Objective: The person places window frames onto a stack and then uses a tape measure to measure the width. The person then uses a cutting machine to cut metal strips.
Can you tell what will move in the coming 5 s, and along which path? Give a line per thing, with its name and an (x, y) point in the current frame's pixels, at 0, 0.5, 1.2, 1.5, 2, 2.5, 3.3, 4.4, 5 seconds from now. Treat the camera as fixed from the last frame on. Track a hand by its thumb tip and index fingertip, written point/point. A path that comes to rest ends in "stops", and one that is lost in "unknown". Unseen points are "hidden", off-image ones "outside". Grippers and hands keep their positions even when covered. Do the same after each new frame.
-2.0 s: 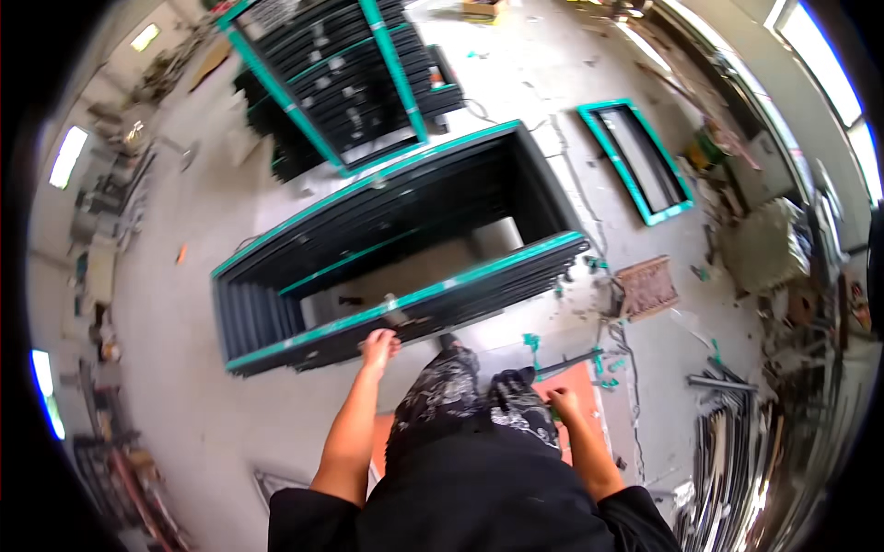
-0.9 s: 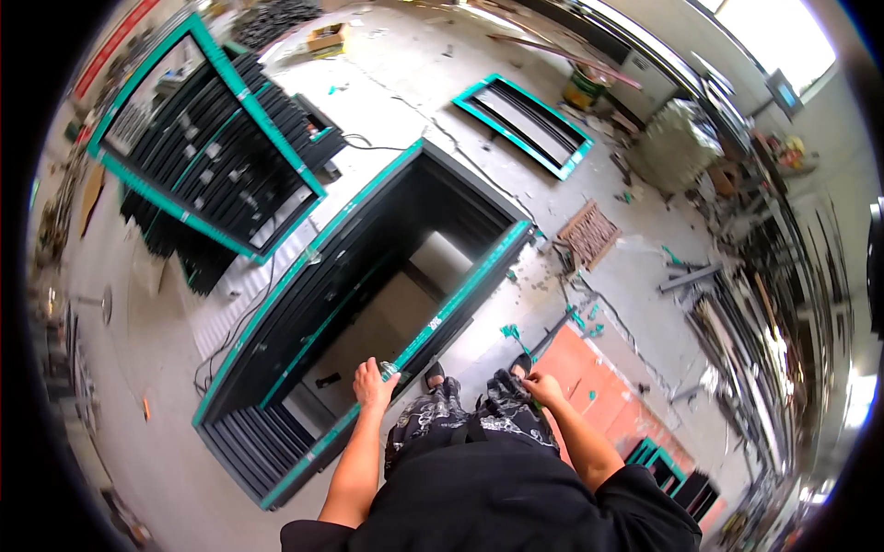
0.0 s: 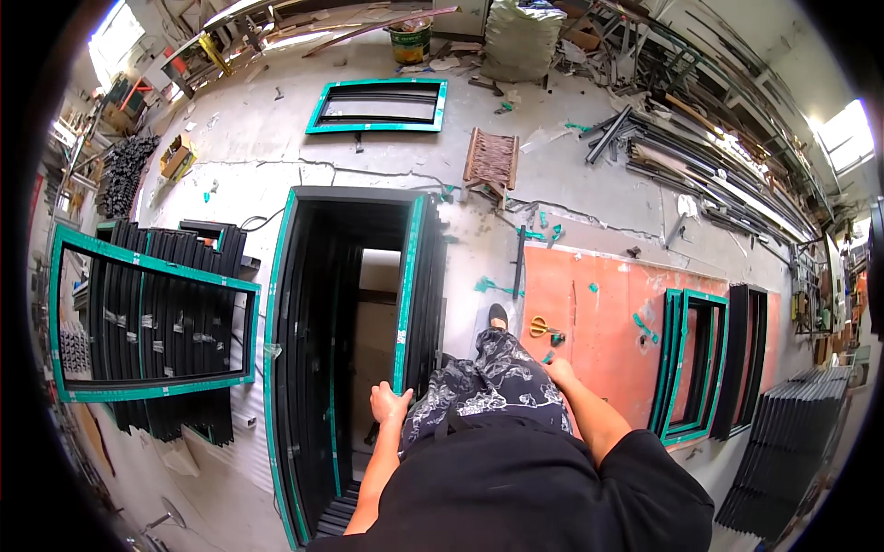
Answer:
large black window frame with green film: (155, 317) (155, 317) (155, 317) (155, 317) (155, 317) (155, 317) (155, 317) (155, 317) (108, 313)
small green tape roll: hidden hidden (589, 343) (593, 319) (550, 192) (496, 118) hidden (405, 144) (405, 144)
left hand: (410, 393)/(389, 390) (405, 397)/(382, 391) (418, 329)/(398, 326) (417, 277)/(398, 276) (399, 218)/(390, 240) (403, 231)/(405, 250) (427, 228)/(422, 248) (304, 212)/(313, 214) (242, 201)/(248, 204)
right hand: (538, 364)/(546, 366) (538, 357)/(545, 360) (579, 326)/(579, 330) (583, 305)/(584, 308) (541, 194)/(547, 197) (504, 130)/(514, 126) (428, 106)/(432, 108) (132, 223)/(127, 226) (70, 243)/(60, 235)

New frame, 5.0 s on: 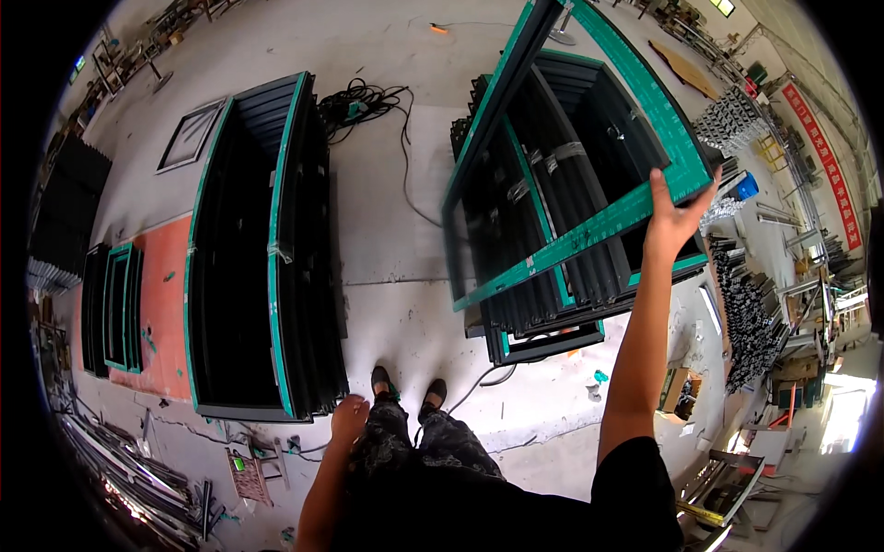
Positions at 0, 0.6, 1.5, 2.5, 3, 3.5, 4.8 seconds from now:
large black window frame with green film: (569, 155) (579, 195) (514, 149) (506, 102) (513, 94) (511, 85) (516, 94)
left hand: (366, 403)/(362, 400) (380, 323)/(390, 304) (347, 506)/(387, 529) (453, 234)/(448, 229) (453, 213)/(449, 208) (448, 212)/(446, 210) (426, 224)/(434, 236)
right hand: (654, 173)/(713, 169) (674, 334)/(694, 318) (623, 132)/(641, 114) outside outside outside (530, 8)/(560, 5)

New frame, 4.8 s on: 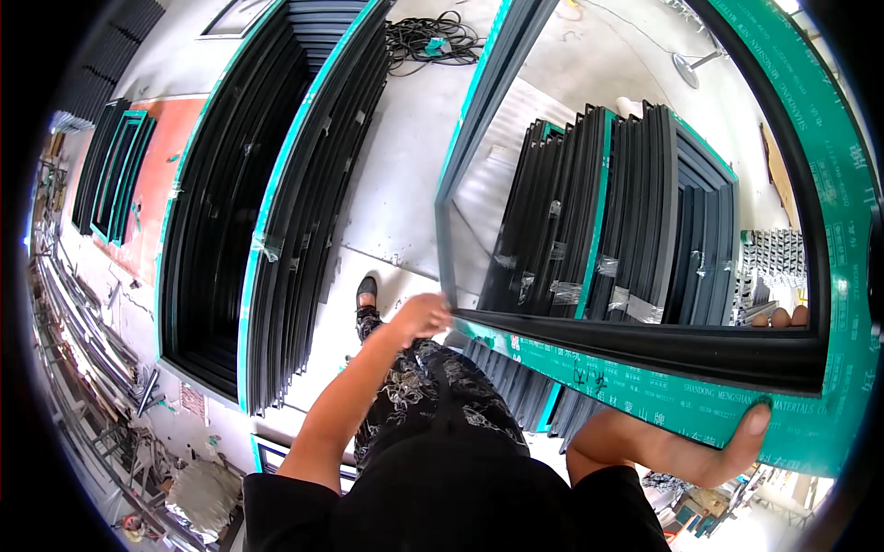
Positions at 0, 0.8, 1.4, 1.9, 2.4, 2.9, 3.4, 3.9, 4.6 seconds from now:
large black window frame with green film: (638, 193) (626, 204) (626, 243) (596, 248) (593, 158) (520, 183) (410, 275) (254, 483) (73, 388)
left hand: (444, 297)/(449, 307) (496, 334)/(493, 346) (471, 345)/(472, 349) (469, 312)/(461, 305) (472, 334)/(464, 311) (413, 370)/(399, 342) (357, 465)/(347, 454) outside unknown
right hand: (786, 419)/(814, 361) (751, 452)/(793, 418) (711, 462)/(774, 473) (710, 478)/(779, 422) (556, 362)/(612, 283) (502, 331)/(519, 273) (330, 411)/(354, 375) (208, 474)/(207, 423) (206, 24)/(217, 30)

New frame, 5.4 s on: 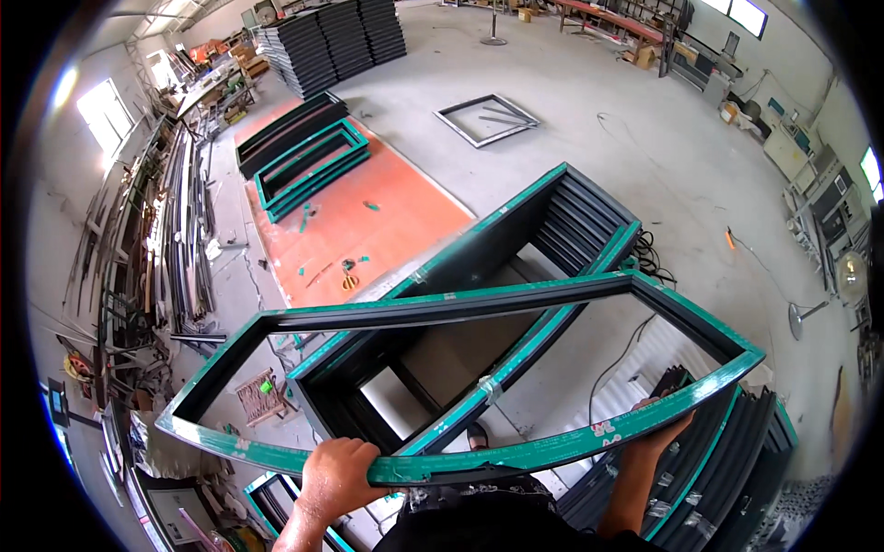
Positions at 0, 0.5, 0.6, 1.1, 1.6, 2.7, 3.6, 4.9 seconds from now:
large black window frame with green film: (463, 375) (442, 375) (448, 361) (469, 302) (455, 327) (412, 352) (440, 338) (464, 328)
left hand: (395, 489)/(369, 467) (347, 493)/(318, 478) (366, 492)/(337, 477) (451, 437)/(429, 431) (476, 444)/(466, 434) (348, 474)/(334, 483) (330, 475)/(320, 487) (349, 493)/(357, 492)
right hand: (697, 407)/(672, 394) (703, 348)/(672, 342) (697, 310)/(667, 308) (624, 242)/(607, 250) (624, 290)/(622, 295) (531, 393)/(520, 389) (541, 393)/(527, 383) (545, 380)/(535, 374)

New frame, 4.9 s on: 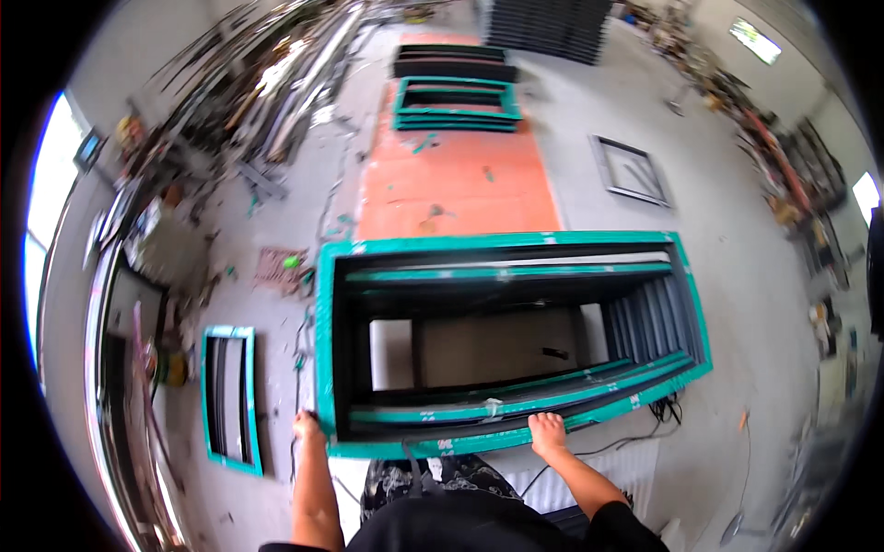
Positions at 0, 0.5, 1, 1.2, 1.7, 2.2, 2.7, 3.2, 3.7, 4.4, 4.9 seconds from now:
large black window frame with green film: (508, 345) (491, 336) (445, 336) (450, 330) (474, 333) stops
blue and silver tape measure: hidden hidden hidden hidden hidden (141, 221) (141, 221) (141, 221) (155, 226) (145, 236) (217, 128)
left hand: (300, 406)/(308, 410) (315, 474)/(316, 471) (265, 479)/(269, 481) (240, 482)/(241, 479) (237, 439)/(242, 439) (193, 323)/(196, 318) (177, 295)/(180, 296) (156, 297)/(158, 299) (212, 227)/(214, 230) (213, 192)/(218, 194) (225, 137)/(230, 144)
right hand: (538, 435)/(535, 425) (538, 439)/(537, 421) (332, 346)/(354, 333) (342, 343)/(359, 330) (358, 352)/(373, 337) (303, 303)/(313, 300) (243, 262)/(246, 266) (165, 206)/(167, 206) (159, 224)/(157, 224) (150, 233)/(150, 231) (220, 138)/(224, 141)

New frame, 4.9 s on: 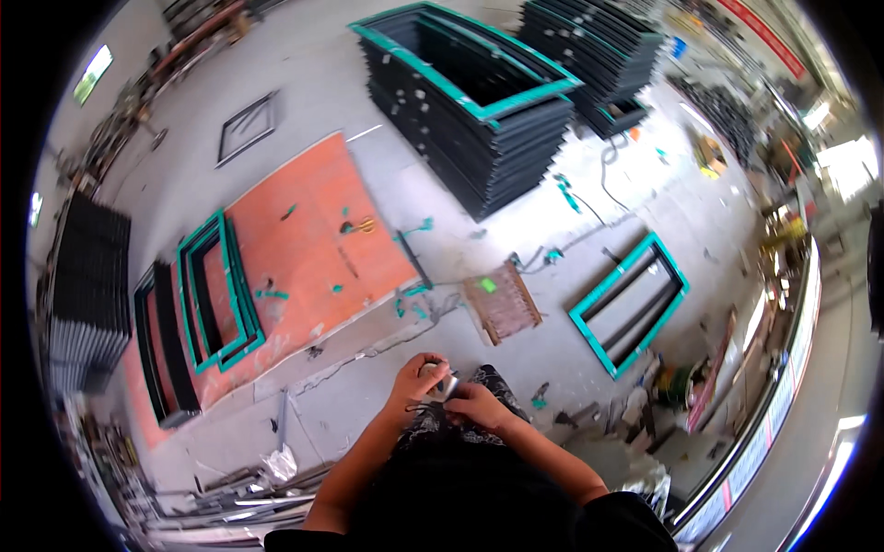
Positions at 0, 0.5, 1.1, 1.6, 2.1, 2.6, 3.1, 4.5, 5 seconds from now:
blue and silver tape measure: (443, 386) (438, 262) (416, 154) (399, 107) (436, 92) (439, 120) (437, 114) (441, 110) (446, 104)
left hand: (443, 365)/(443, 361) (421, 272)/(429, 285) (397, 179)/(392, 178) (285, 68)/(287, 70) (456, 94)/(455, 99) (490, 127)/(484, 131) (490, 126)/(483, 129) (493, 125)/(489, 126) (502, 108)/(494, 115)
right hand: (447, 404)/(443, 401) (429, 285)/(442, 268) (410, 191)/(407, 190) (391, 145)/(387, 156) (445, 111)/(437, 115) (442, 145)/(434, 147) (438, 142)/(431, 143) (444, 137)/(435, 143) (445, 132)/(440, 136)

